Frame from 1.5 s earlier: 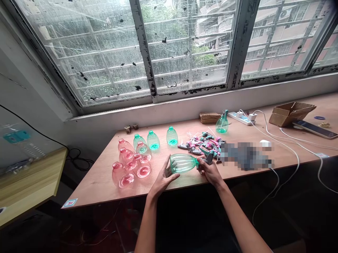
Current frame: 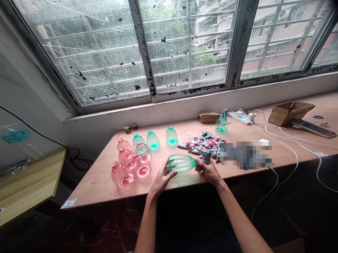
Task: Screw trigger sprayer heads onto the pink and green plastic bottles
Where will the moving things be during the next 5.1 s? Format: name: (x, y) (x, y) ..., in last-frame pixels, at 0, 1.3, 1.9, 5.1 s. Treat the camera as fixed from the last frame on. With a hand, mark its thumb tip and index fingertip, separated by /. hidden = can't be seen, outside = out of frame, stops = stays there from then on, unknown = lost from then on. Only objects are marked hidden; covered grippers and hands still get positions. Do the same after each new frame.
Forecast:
green plastic bottle: (181, 164) (173, 168) (172, 174) (234, 132)
green and grey trigger sprayer head: (205, 159) (201, 156) (210, 173) (239, 115)
pink plastic bottle: (142, 166) (142, 166) (142, 166) (166, 158)
left hand: (177, 171)/(172, 155) (158, 164)/(158, 154) (152, 165)/(166, 157) (172, 167)/(159, 156)
right hand: (196, 159)/(197, 161) (189, 160)/(190, 161) (193, 170)/(195, 168) (211, 137)/(212, 135)

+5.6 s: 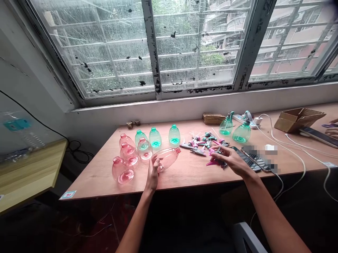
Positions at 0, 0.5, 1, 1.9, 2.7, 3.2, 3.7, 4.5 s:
pink plastic bottle: (166, 158) hidden hidden (174, 162) stops
pink and grey trigger sprayer head: (217, 157) (198, 164) stops
right hand: (213, 156)/(210, 151) (195, 158)/(195, 158) (191, 164)/(191, 160) (190, 166)/(190, 164) (191, 165)/(191, 163) (190, 165)/(190, 163) (190, 166)/(191, 163) (192, 164)/(191, 165)

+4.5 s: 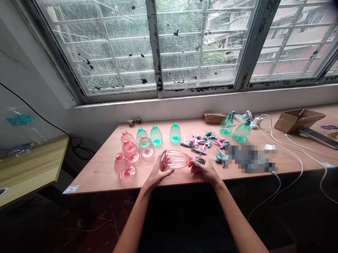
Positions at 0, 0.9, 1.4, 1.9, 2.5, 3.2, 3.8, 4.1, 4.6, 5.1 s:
left hand: (174, 170)/(167, 150) (166, 157)/(167, 159) (165, 156)/(168, 158) (168, 159)/(169, 153) (175, 165)/(169, 152) (176, 171)/(165, 149) stops
right hand: (192, 162)/(191, 163) (188, 168)/(188, 160) (189, 165)/(189, 160) (189, 166)/(189, 164) (190, 165)/(191, 162) stops

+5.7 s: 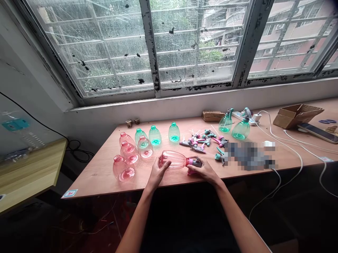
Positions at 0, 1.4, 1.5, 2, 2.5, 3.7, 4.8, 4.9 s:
pink plastic bottle: (173, 160) (174, 159) (174, 160) (177, 158) (178, 158) (178, 159) (165, 163) (168, 161)
pink and grey trigger sprayer head: (194, 162) (196, 163) (196, 163) (199, 162) (200, 162) (199, 163) (189, 168) (193, 164)
left hand: (170, 160)/(167, 156) (174, 167)/(164, 149) (172, 164)/(165, 151) (172, 164)/(167, 151) (173, 165)/(167, 151) (168, 162)/(166, 152) (152, 152)/(161, 153) (154, 153)/(161, 151)
right hand: (189, 166)/(188, 160) (190, 162)/(190, 164) (190, 163)/(190, 162) (191, 161)/(191, 161) (191, 160)/(191, 162) (191, 161)/(192, 161) (179, 173)/(181, 166) (185, 164)/(185, 165)

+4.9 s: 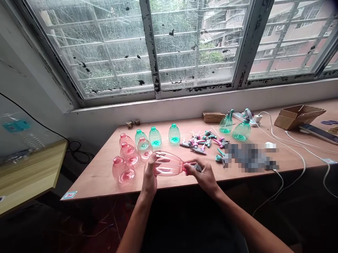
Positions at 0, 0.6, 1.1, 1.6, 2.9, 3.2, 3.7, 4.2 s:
pink plastic bottle: (168, 164) (167, 163) (188, 150) (234, 131) (226, 132) stops
pink and grey trigger sprayer head: (193, 167) (194, 165) (206, 133) (242, 117) (234, 118) stops
pink plastic bottle: (123, 171) (123, 171) (123, 171) (123, 171) (156, 165) (174, 164) (172, 158) (173, 161)
pink and grey trigger sprayer head: (199, 150) (199, 150) (199, 150) (199, 150) (199, 150) (187, 154) (191, 146) (220, 141)
left hand: (154, 155)/(161, 153) (149, 163)/(154, 150) (182, 168)/(173, 151) (180, 168)/(172, 153) (160, 172)/(152, 155) (180, 175)/(169, 152) (177, 170)/(167, 155) (177, 170)/(169, 154)
right hand: (185, 167)/(186, 167) (201, 162)/(189, 164) (188, 159)/(188, 148) (224, 129)/(238, 126) (199, 156)/(196, 146) (188, 158)/(186, 149) (194, 150)/(190, 144) (228, 135)/(217, 134)

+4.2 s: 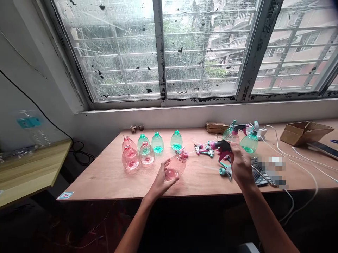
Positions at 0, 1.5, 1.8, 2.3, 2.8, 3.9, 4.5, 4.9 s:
pink and grey trigger sprayer head: (224, 150) (199, 172) (200, 173) (199, 173) (200, 173) stops
left hand: (178, 177)/(171, 160) (171, 171)/(167, 157) (176, 174)/(168, 157) (176, 175)/(168, 158) (176, 175)/(173, 161) (178, 181)/(169, 157) (177, 179)/(168, 157) (179, 183)/(169, 157)
right hand: (233, 144)/(221, 143) (192, 174)/(191, 170) (192, 173)/(192, 169) (192, 173)/(192, 170) (194, 172)/(193, 169) (196, 170)/(195, 168) stops

